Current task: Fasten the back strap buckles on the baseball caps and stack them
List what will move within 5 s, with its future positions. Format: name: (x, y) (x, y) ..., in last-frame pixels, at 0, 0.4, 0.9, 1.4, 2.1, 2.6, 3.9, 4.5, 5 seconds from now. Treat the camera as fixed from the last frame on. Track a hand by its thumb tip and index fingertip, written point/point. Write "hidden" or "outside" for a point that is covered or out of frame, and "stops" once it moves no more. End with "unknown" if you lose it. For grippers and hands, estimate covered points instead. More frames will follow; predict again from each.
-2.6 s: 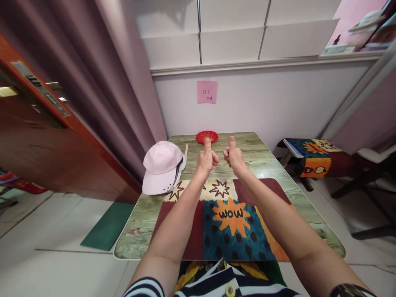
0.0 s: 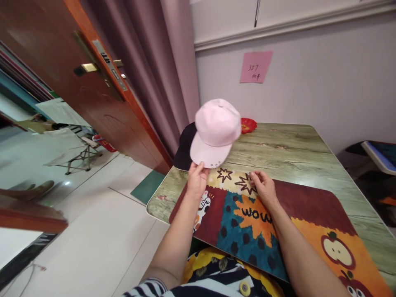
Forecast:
pink baseball cap: (216, 132) (262, 154) (245, 162) (250, 158) (253, 155) (239, 174) (250, 156) (243, 152) (245, 154)
left hand: (205, 162)/(200, 154) (243, 173)/(241, 164) (227, 157)/(229, 155) (231, 163)/(233, 160) (232, 164)/(234, 157) (221, 155)/(228, 154) (242, 149)/(244, 138) (236, 149)/(239, 149) (241, 155)/(240, 152)
right hand: (252, 174)/(250, 174) (268, 167)/(268, 160) (264, 168)/(260, 164) (267, 168)/(263, 163) (264, 171)/(264, 162) (263, 172)/(260, 170) (258, 165)/(259, 163) (251, 142)/(250, 139) (250, 157)/(255, 160)

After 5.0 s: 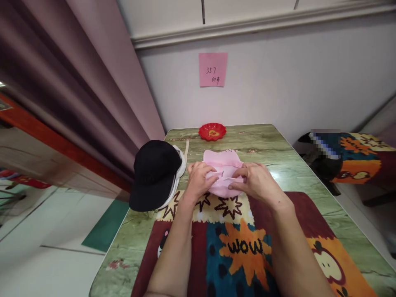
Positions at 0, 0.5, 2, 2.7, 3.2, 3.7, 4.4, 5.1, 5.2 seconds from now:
left hand: (218, 177)/(217, 174) (218, 168)/(218, 166) (221, 168)/(219, 162) (224, 170)/(221, 162) (223, 172)/(221, 163) (224, 173)/(222, 164) stops
right hand: (229, 182)/(235, 183) (236, 162)/(231, 165) (235, 162)/(238, 174) (232, 165)/(236, 177) (229, 168)/(230, 176) (227, 169)/(228, 175) (226, 169)/(227, 175) stops

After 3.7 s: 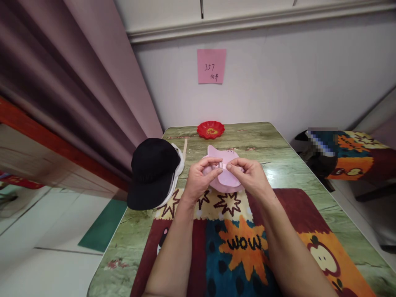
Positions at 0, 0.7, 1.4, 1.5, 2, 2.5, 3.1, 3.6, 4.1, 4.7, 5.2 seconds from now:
left hand: (223, 170)/(221, 161) (224, 171)/(221, 162) (224, 172)/(221, 164) (223, 172)/(221, 164) (224, 172)/(222, 164) (226, 174)/(224, 166) (224, 173)/(222, 165) (225, 175)/(223, 167) (221, 167)/(217, 171) (210, 165)/(208, 170) (218, 171)/(218, 172)
right hand: (227, 166)/(227, 172) (225, 166)/(227, 172) (225, 166)/(226, 172) (225, 167)/(224, 170) (226, 167)/(225, 170) (226, 167)/(225, 171) (225, 167)/(227, 173) (224, 168)/(226, 175) (223, 167)/(224, 170) (219, 173)/(218, 166) (220, 175)/(217, 162)

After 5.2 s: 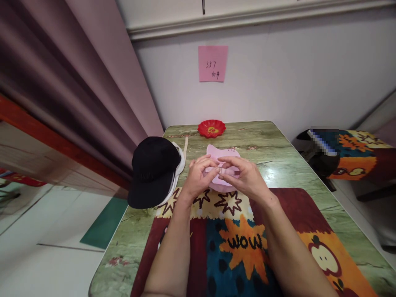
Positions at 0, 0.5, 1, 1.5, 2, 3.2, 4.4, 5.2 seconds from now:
left hand: (219, 170)/(218, 171) (215, 167)/(214, 168) (218, 164)/(218, 166) (218, 166)/(221, 169) (215, 165)/(214, 166) (230, 172)/(227, 164) stops
right hand: (221, 174)/(218, 161) (237, 175)/(239, 173) (226, 171)/(228, 159) (222, 168)/(219, 163) (223, 167)/(220, 160) (233, 159)/(233, 165) stops

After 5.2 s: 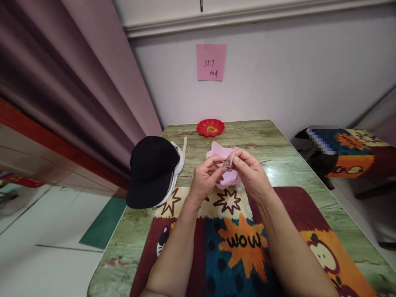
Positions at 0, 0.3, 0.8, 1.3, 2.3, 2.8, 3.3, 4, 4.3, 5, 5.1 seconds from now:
left hand: (229, 168)/(226, 162) (227, 169)/(225, 163) (227, 170)/(227, 163) (228, 169)/(228, 165) (230, 173)/(230, 167) (231, 177)/(232, 172) (229, 173)/(230, 167) (229, 171)/(232, 164) stops
right hand: (234, 156)/(232, 164) (238, 155)/(237, 161) (230, 161)/(231, 159) (233, 164)/(235, 163) (232, 169)/(231, 167) (234, 173)/(232, 168) (229, 167)/(233, 163) (231, 164)/(234, 162) stops

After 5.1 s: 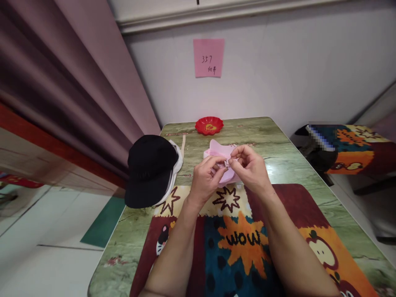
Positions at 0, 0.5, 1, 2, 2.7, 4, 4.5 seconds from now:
right hand: (229, 161)/(232, 158) (230, 162)/(231, 158) (230, 166)/(229, 162) (228, 164)/(228, 166) (224, 163)/(228, 160) (225, 163)/(228, 165) (224, 164)/(228, 164)

